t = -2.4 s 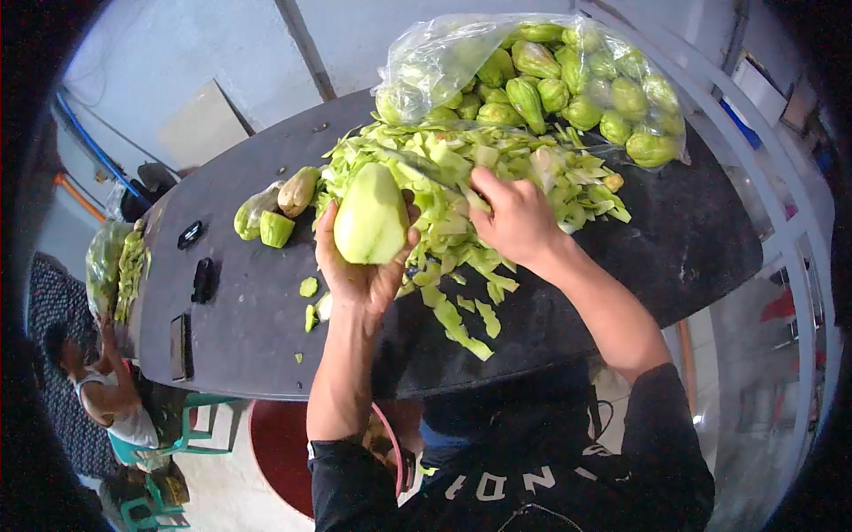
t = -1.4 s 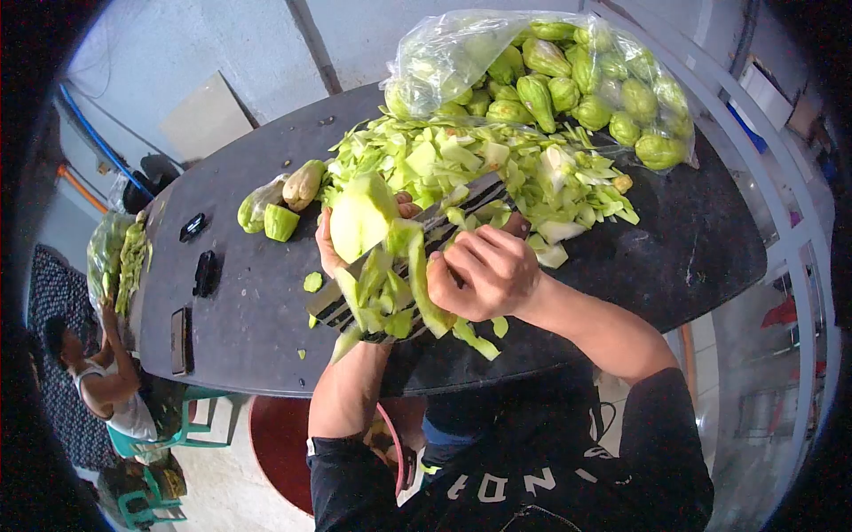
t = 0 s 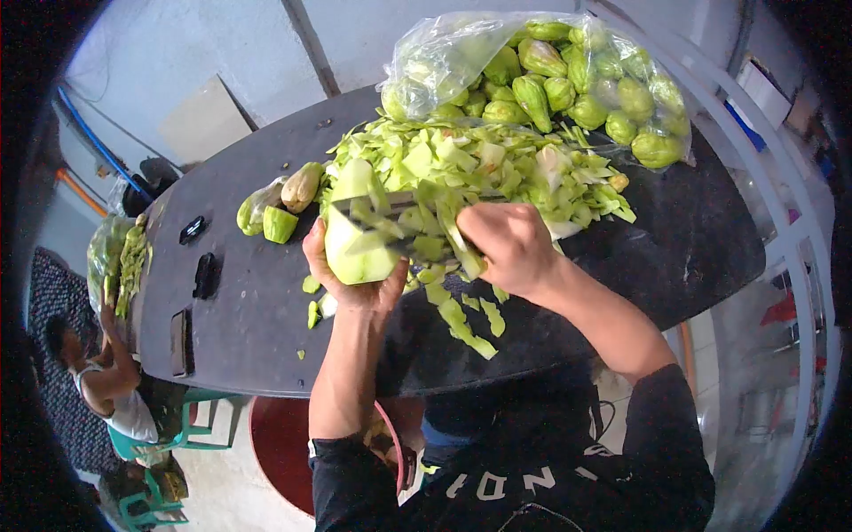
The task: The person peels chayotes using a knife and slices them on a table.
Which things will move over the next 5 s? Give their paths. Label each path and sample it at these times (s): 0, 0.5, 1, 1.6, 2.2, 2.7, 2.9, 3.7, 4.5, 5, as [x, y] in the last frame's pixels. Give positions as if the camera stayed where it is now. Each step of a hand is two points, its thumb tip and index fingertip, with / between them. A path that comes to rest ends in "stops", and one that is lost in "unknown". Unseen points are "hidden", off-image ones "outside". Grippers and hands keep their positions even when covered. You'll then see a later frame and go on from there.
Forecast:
cleaver with striped blade and wooden handle: [415, 223] [414, 223] [416, 222] [423, 194] [469, 160] [493, 152] [502, 144] [513, 159] [539, 156] [529, 156]
peeled chayote: [359, 226] [346, 217] [350, 219] [361, 224] [383, 216] [394, 239] [399, 249] stops
left hand: [298, 224]/[349, 182] [296, 211]/[351, 169] [297, 215]/[351, 169] [293, 231]/[363, 174] [372, 188]/[372, 183] [448, 223]/[449, 161] [467, 219]/[506, 164] [457, 142]/[526, 103] [488, 159]/[542, 133] [467, 153]/[515, 131]
right hand: [461, 241]/[461, 224] [457, 234]/[460, 225] [452, 235]/[455, 227] [466, 221]/[464, 198] [497, 195]/[508, 175] [512, 180]/[520, 164] [513, 174]/[521, 166] [503, 185]/[509, 184] stops

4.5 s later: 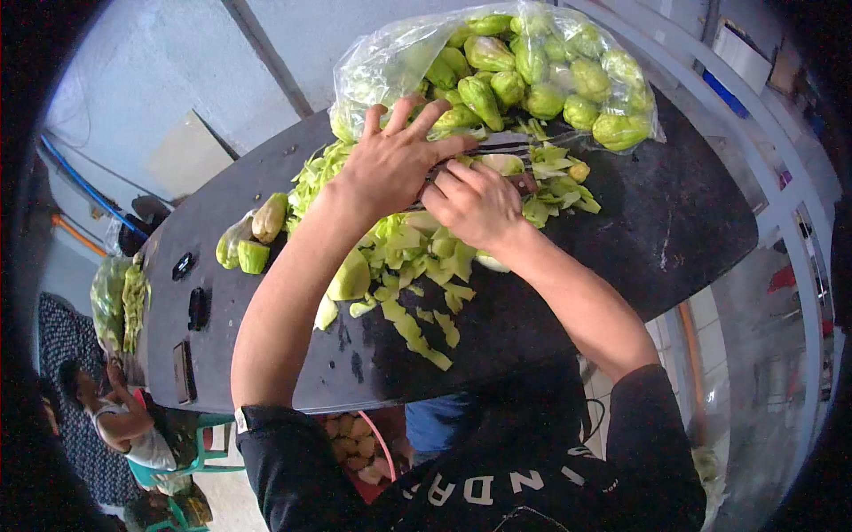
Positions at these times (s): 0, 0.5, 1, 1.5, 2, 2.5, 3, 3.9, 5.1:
cleaver with striped blade and wooden handle: [469, 162] [457, 165] [447, 169] [446, 158] [445, 154] [438, 171] [440, 167] [430, 169] [412, 173]
left hand: [418, 174]/[469, 138] [396, 172]/[440, 142] [353, 180]/[410, 138] [349, 190]/[395, 148] [365, 211]/[413, 171] [365, 178]/[419, 136] [372, 195]/[416, 163] [388, 200]/[429, 158] [304, 199]/[313, 157]
right hand: [439, 200]/[440, 196] [438, 199]/[444, 197] [435, 201]/[441, 202] [444, 187]/[450, 187] [456, 178]/[459, 177] [427, 212]/[434, 213] [429, 212]/[439, 212] [423, 210]/[433, 209] [441, 186]/[450, 187]

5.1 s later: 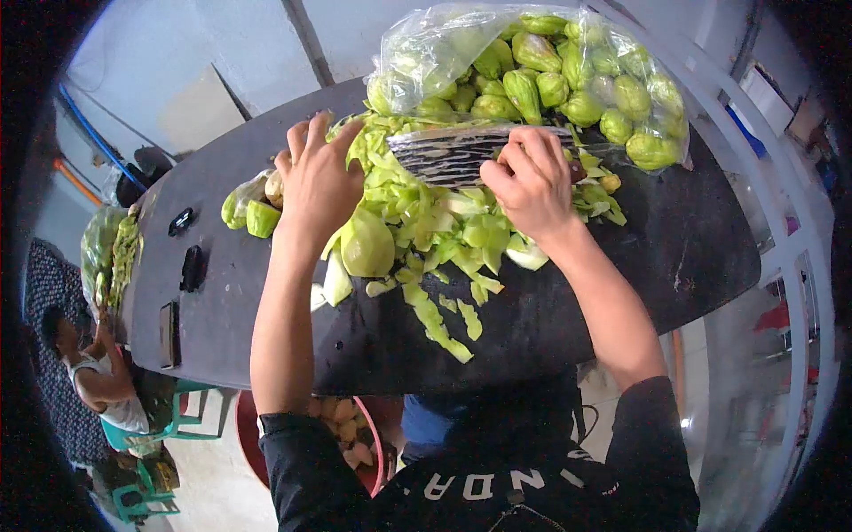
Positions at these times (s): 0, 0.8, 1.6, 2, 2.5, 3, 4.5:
cleaver with striped blade and wooden handle: [466, 154] [480, 132] [480, 123] [474, 129] [452, 118] [456, 159] [401, 173]
peeled chayote: [367, 245] [367, 245] [367, 245] [371, 244] [346, 209] [389, 145] [366, 168]
left hand: [340, 163]/[357, 119] [399, 215]/[366, 179] [263, 168]/[376, 122] [394, 241]/[362, 205] [324, 171]/[355, 169] [347, 133]/[383, 116] [325, 150]/[353, 127]
right hand: [494, 173]/[504, 175] [510, 160]/[524, 155] [492, 144]/[517, 149] [489, 147]/[518, 155] [481, 166]/[491, 151] [468, 174]/[480, 169] [429, 209]/[442, 205]

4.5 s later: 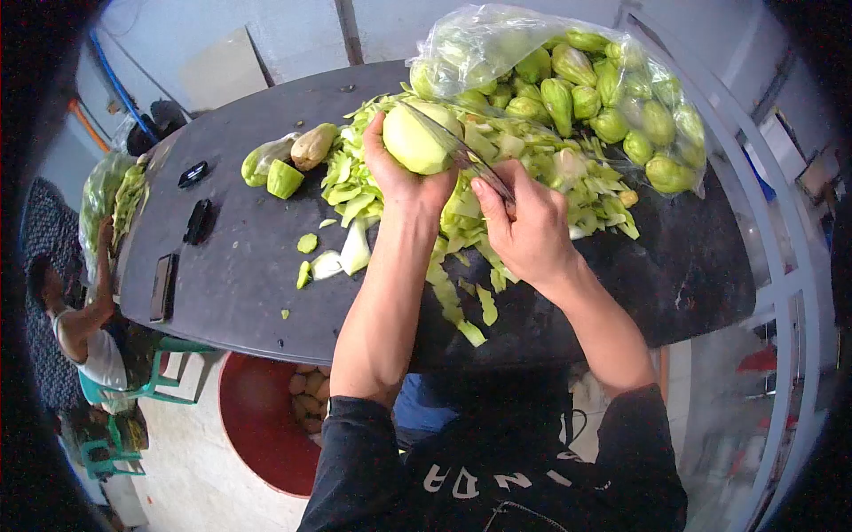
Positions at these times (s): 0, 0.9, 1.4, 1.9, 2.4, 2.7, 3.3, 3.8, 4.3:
cleaver with striped blade and wooden handle: [459, 146] [463, 153] [443, 181] [472, 143] [498, 147] [510, 151] [506, 167] [500, 162] [551, 172]
peeled chayote: [422, 137] [426, 144] [417, 147] [435, 150] [454, 157] [478, 151] [496, 144] [509, 146] [445, 121]
left hand: [377, 115]/[407, 98] [377, 119]/[415, 101] [369, 112]/[395, 108] [387, 109]/[418, 106] [445, 136]/[454, 121] [460, 127]/[474, 118] [448, 114]/[492, 126] [454, 110]/[505, 131] [376, 111]/[435, 92]
right hand: [481, 184]/[493, 183] [479, 194]/[488, 192] [471, 208]/[481, 206] [483, 189]/[490, 172] [462, 215]/[478, 173] [469, 202]/[483, 178] [471, 196]/[483, 178] [480, 190]/[488, 175] [559, 139]/[567, 140]

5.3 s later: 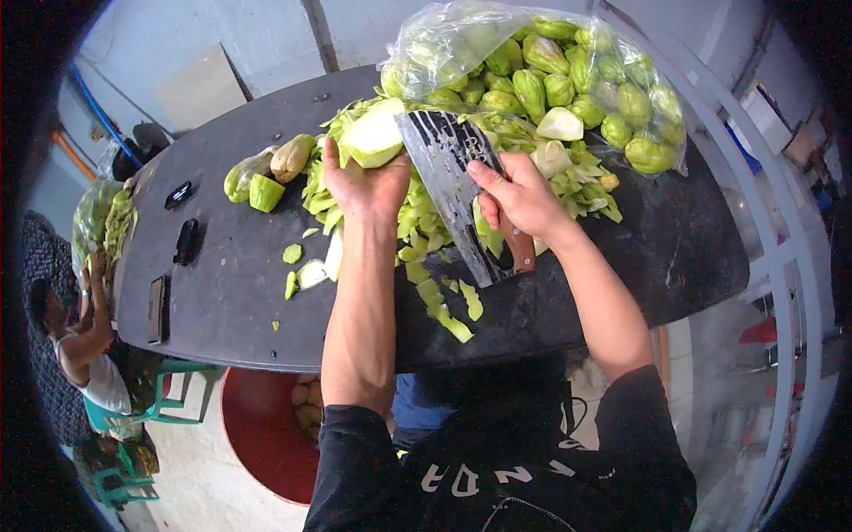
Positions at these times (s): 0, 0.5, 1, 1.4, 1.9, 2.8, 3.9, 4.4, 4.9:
cleaver with striped blade and wooden handle: [459, 180] [465, 177] [468, 174] [469, 174] [477, 160] [468, 127] [403, 173] [425, 161] [495, 141]
peeled chayote: [374, 134] [380, 135] [380, 129] [389, 130] [435, 142] [371, 139] [394, 140] [408, 136] [416, 139]
left hand: [325, 140]/[364, 112] [334, 128]/[373, 107] [331, 119]/[373, 94] [348, 118]/[384, 93] [396, 121]/[431, 108] [319, 133]/[356, 105] [338, 144]/[365, 107] [362, 126]/[389, 99] [380, 122]/[415, 101]
right hand: [469, 166]/[479, 188] [473, 161]/[485, 182] [478, 158]/[488, 180] [478, 156]/[488, 178] [486, 149]/[493, 172] [489, 164]/[503, 164] [448, 212]/[450, 199] [454, 199]/[455, 184] [496, 156]/[507, 158]

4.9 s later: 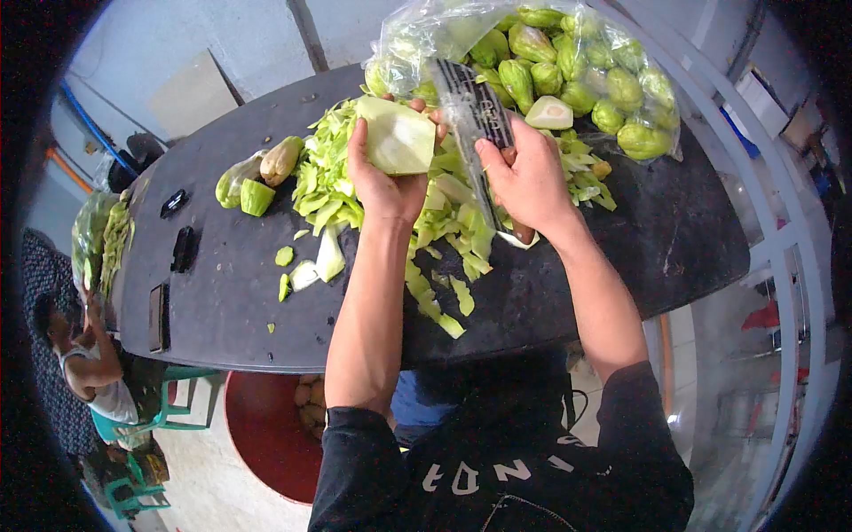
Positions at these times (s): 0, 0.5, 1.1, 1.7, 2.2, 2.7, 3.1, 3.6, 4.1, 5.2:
cleaver with striped blade and wooden handle: [477, 133] [501, 110] [529, 109] [582, 83] [628, 109] [659, 99] [661, 100] [591, 92] [454, 134] [435, 167]
peeled chayote: [397, 136] [395, 130] [377, 146] [338, 423] hidden hidden hidden hidden hidden hidden
peeled chayote half: [550, 113] [550, 113] [550, 113] [550, 113] [550, 113] [563, 114] [529, 97] [471, 75] [382, 119] [345, 134]
left hand: [359, 121]/[395, 97] [403, 123]/[404, 105] [385, 156]/[372, 123] [327, 408]/[333, 407] [375, 399]/[378, 384] [564, 130]/[555, 99] [575, 146]/[557, 107] [448, 52]/[466, 62] [340, 110]/[380, 94] [295, 126]/[338, 99]
right hand: [478, 148]/[490, 150] [518, 129]/[531, 128] [547, 118]/[555, 118] [587, 111]/[594, 112] [625, 106]/[630, 120] [652, 111]/[656, 122] [653, 113]/[656, 125] [597, 112]/[609, 126] [458, 128]/[474, 154] [445, 156]/[459, 181]

